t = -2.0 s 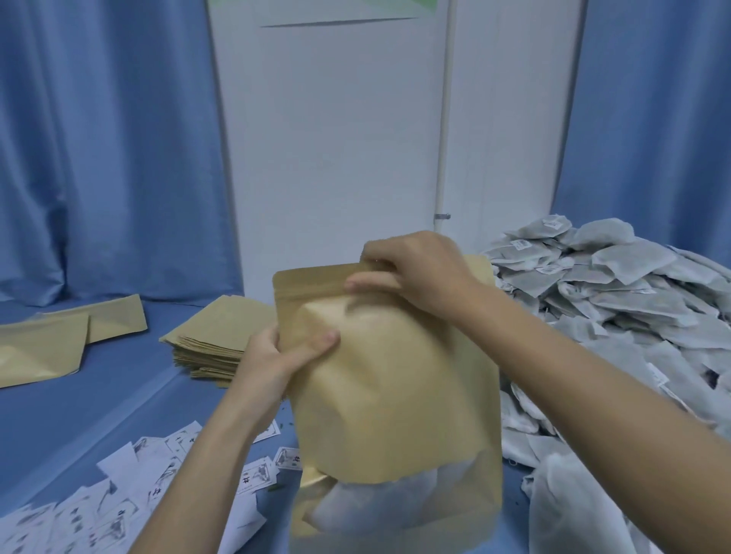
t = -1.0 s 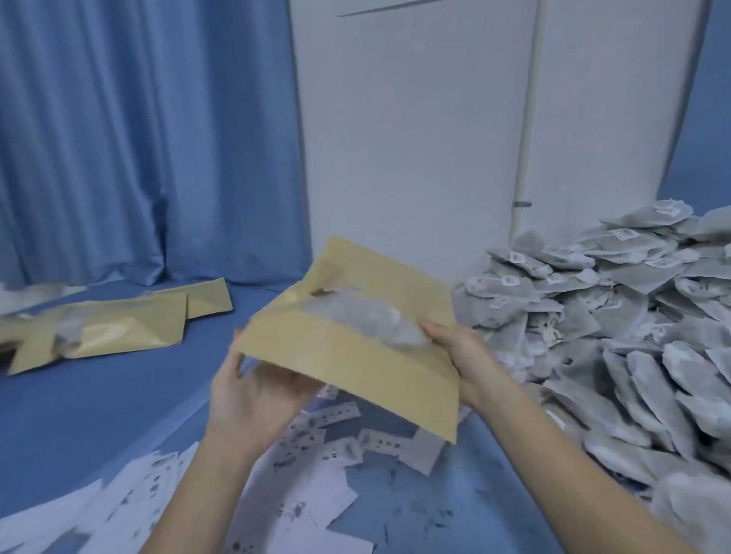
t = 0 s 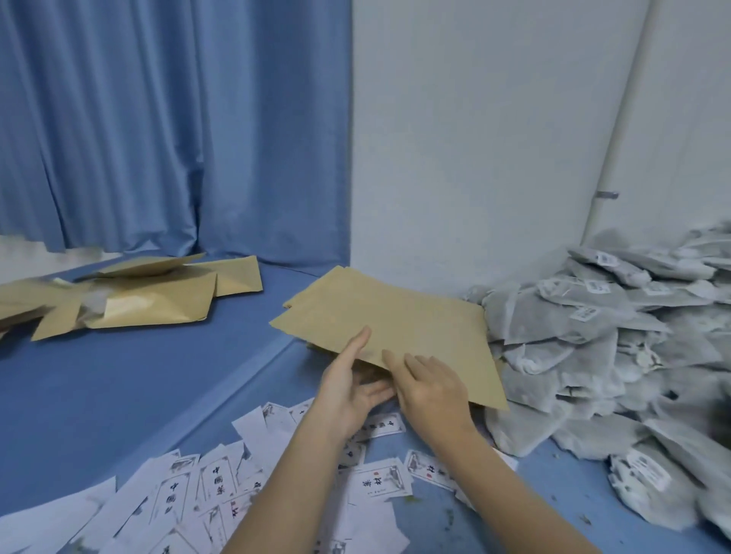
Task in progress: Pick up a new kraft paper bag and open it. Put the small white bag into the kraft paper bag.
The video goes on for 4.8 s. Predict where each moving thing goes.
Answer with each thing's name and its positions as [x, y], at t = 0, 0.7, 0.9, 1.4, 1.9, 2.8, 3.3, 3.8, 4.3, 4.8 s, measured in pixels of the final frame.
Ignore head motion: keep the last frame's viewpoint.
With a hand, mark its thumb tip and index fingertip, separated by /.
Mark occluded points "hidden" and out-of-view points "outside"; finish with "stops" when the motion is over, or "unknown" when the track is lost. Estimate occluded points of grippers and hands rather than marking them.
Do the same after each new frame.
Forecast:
kraft paper bag with window: [388, 329] [514, 421] [508, 474] outside outside [632, 520] outside [669, 536] [611, 526] [606, 502]
small white sachet: [653, 484] [653, 484] [653, 484] [653, 484] [653, 484] hidden hidden hidden [642, 476] [668, 448]
left hand: [377, 332]/[386, 343] [346, 407]/[418, 316] [372, 448]/[430, 364] [559, 389]/[491, 384] [512, 400]/[523, 444] [615, 485]/[623, 514] outside/[711, 522] outside/[698, 409] [540, 497]/[568, 404] [542, 481]/[565, 393]
right hand: [401, 371]/[392, 354] [593, 326]/[545, 342] [557, 387]/[546, 398] [520, 438]/[522, 435] [534, 426]/[525, 442] [597, 442]/[586, 436] unknown

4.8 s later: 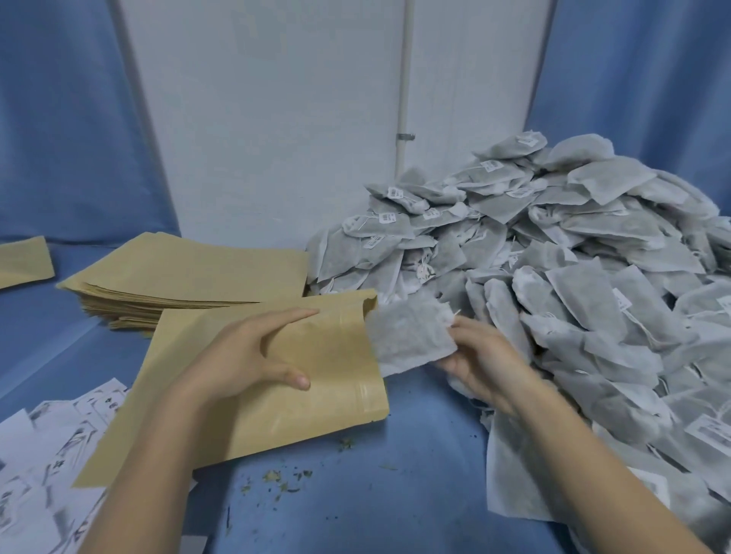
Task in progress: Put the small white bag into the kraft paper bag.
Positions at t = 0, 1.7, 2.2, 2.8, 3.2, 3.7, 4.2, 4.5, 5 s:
kraft paper bag with window: [246, 383] [272, 363] [263, 366] [318, 377] [301, 382] [288, 376] [347, 393] [344, 398] [315, 375]
small white sachet: hidden hidden hidden hidden [465, 369] [459, 344] hidden hidden hidden
left hand: [309, 387]/[324, 309] [327, 381]/[340, 297] [324, 380]/[335, 297] [362, 405]/[389, 310] [357, 401]/[375, 323] [340, 388]/[355, 314] [398, 419]/[422, 333] [398, 425]/[424, 344] [375, 375]/[380, 304]
right hand: [431, 332]/[418, 326] [386, 312]/[376, 309] [459, 307]/[455, 314] [379, 337]/[368, 325] [434, 394]/[451, 360] [477, 315]/[468, 336] [440, 344]/[435, 353] [435, 394]/[416, 393] [476, 366]/[474, 345]

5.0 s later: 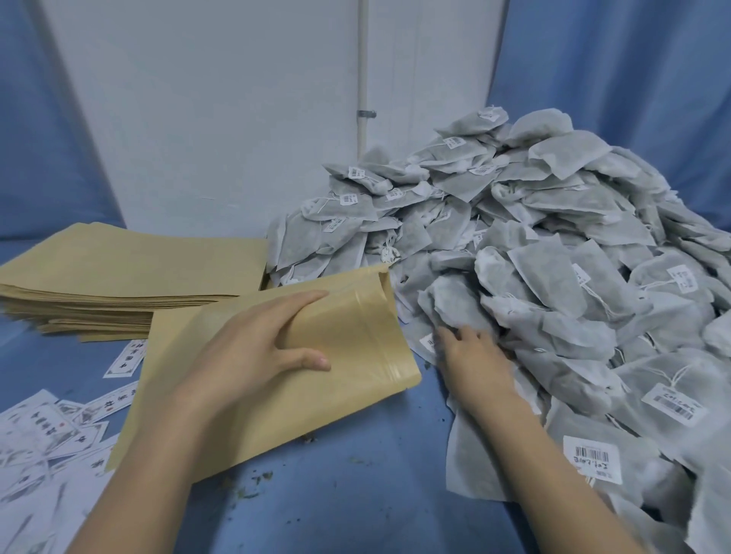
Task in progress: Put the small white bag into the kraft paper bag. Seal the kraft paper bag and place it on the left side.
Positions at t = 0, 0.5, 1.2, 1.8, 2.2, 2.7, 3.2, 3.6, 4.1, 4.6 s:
kraft paper bag with window: [268, 371] [256, 376] [282, 393] [279, 383] [238, 350] outside outside outside outside outside
small white sachet: [427, 340] [399, 332] hidden hidden hidden hidden hidden hidden hidden hidden
small white sachet: [485, 448] [485, 448] [499, 449] [480, 350] hidden hidden hidden hidden hidden hidden
white paper label: hidden hidden hidden hidden [241, 414] [241, 414] [241, 414] [244, 418] [247, 423] [155, 379]
left hand: [334, 367]/[338, 291] [320, 376]/[328, 299] [351, 396]/[361, 318] [338, 381]/[351, 304] [276, 333]/[281, 274] [37, 291]/[14, 188] [21, 316]/[12, 199] outside/[5, 342] [26, 424]/[47, 348] [47, 414]/[74, 333]
right hand: [443, 348]/[441, 327] [418, 330]/[405, 330] [453, 403]/[463, 364] [518, 301]/[533, 294] [405, 315]/[399, 303] [87, 293]/[99, 247] [87, 337]/[91, 301] [202, 393]/[155, 375] [224, 444]/[239, 374] [177, 383]/[128, 388]

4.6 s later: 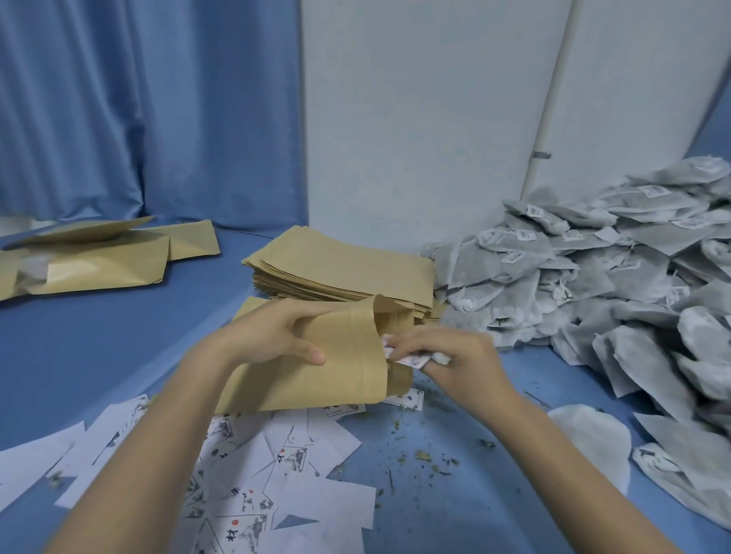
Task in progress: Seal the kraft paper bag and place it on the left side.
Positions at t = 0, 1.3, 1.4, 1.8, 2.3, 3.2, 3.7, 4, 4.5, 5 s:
kraft paper bag with window: [303, 356] [456, 276] [471, 301] [504, 346] [484, 345] [503, 343] [519, 350] [506, 357] [497, 350] [497, 364]
left hand: [325, 359]/[357, 308] [408, 130]/[418, 140] [431, 140]/[436, 152] [474, 221]/[481, 227] [452, 219]/[464, 225] [466, 195]/[476, 210] [440, 187]/[428, 229] [455, 188]/[431, 229] [456, 202]/[447, 209] [436, 207]/[427, 214]
right hand: [412, 362]/[391, 356] [561, 117]/[586, 109] [564, 138]/[595, 120] [529, 210]/[538, 209] [547, 211]/[590, 202] [493, 201]/[502, 200] [437, 204]/[461, 205] [484, 213]/[501, 206] [536, 213]/[551, 208] [591, 212]/[673, 182]

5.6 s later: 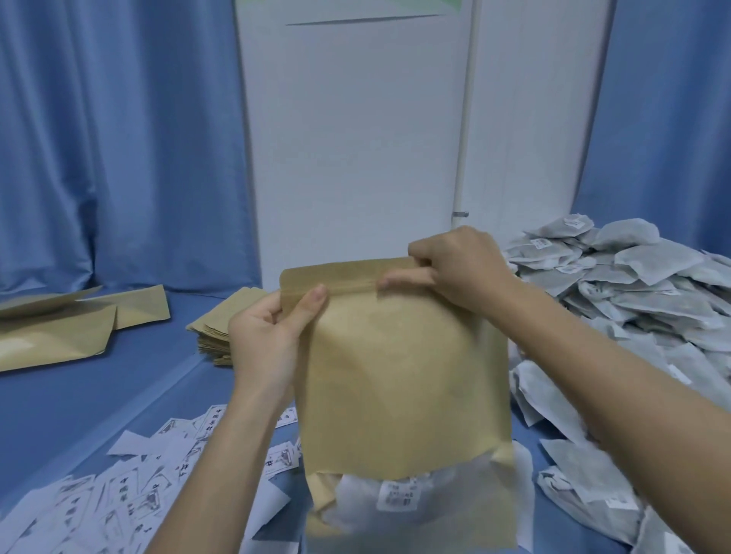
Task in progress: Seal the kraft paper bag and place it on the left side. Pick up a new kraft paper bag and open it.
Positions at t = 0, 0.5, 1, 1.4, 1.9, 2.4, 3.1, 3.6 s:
kraft paper bag with window: [402, 409] [402, 391] [397, 359] [194, 247] outside stops
kraft paper bag with window: [226, 313] [226, 313] [226, 313] [226, 313] [226, 313] [203, 308] [191, 353] [273, 472]
left hand: [323, 285]/[324, 292] [368, 368]/[356, 361] [319, 309]/[342, 311] [164, 321]/[208, 307] [214, 332]/[223, 345] [269, 334]/[274, 342] [237, 379]/[288, 308] [320, 490]/[307, 384]
right hand: [372, 285]/[438, 266] [446, 258]/[497, 285] [465, 359]/[460, 359] [246, 260]/[233, 272] [250, 313]/[265, 303] [299, 369]/[289, 350] [378, 292]/[347, 302] [377, 370]/[377, 373]

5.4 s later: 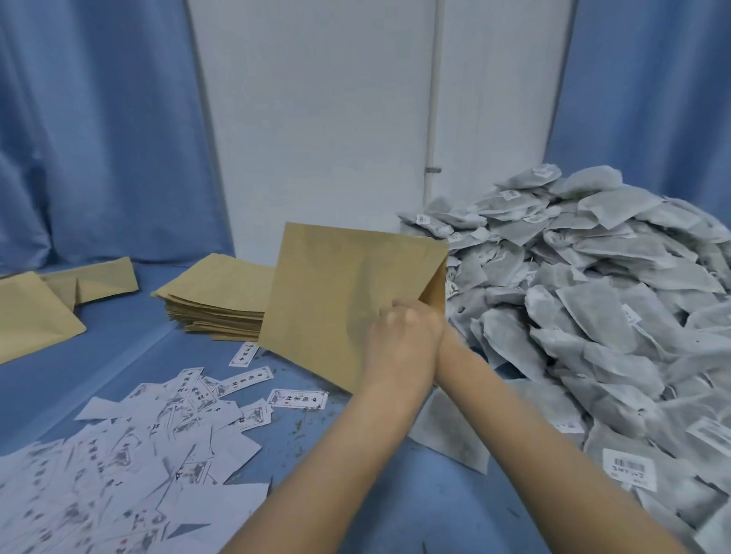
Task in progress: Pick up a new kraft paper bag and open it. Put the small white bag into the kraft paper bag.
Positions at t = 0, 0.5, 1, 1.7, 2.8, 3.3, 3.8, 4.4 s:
kraft paper bag with window: hidden [360, 315] [392, 349] [387, 345] [392, 337] [400, 332] [409, 333] [389, 328]
small white sachet: [451, 432] [451, 432] [451, 432] [451, 432] [451, 432] [451, 432] [451, 432] [491, 322]
small white sachet: hidden hidden hidden [516, 294] [496, 317] [481, 299] hidden hidden

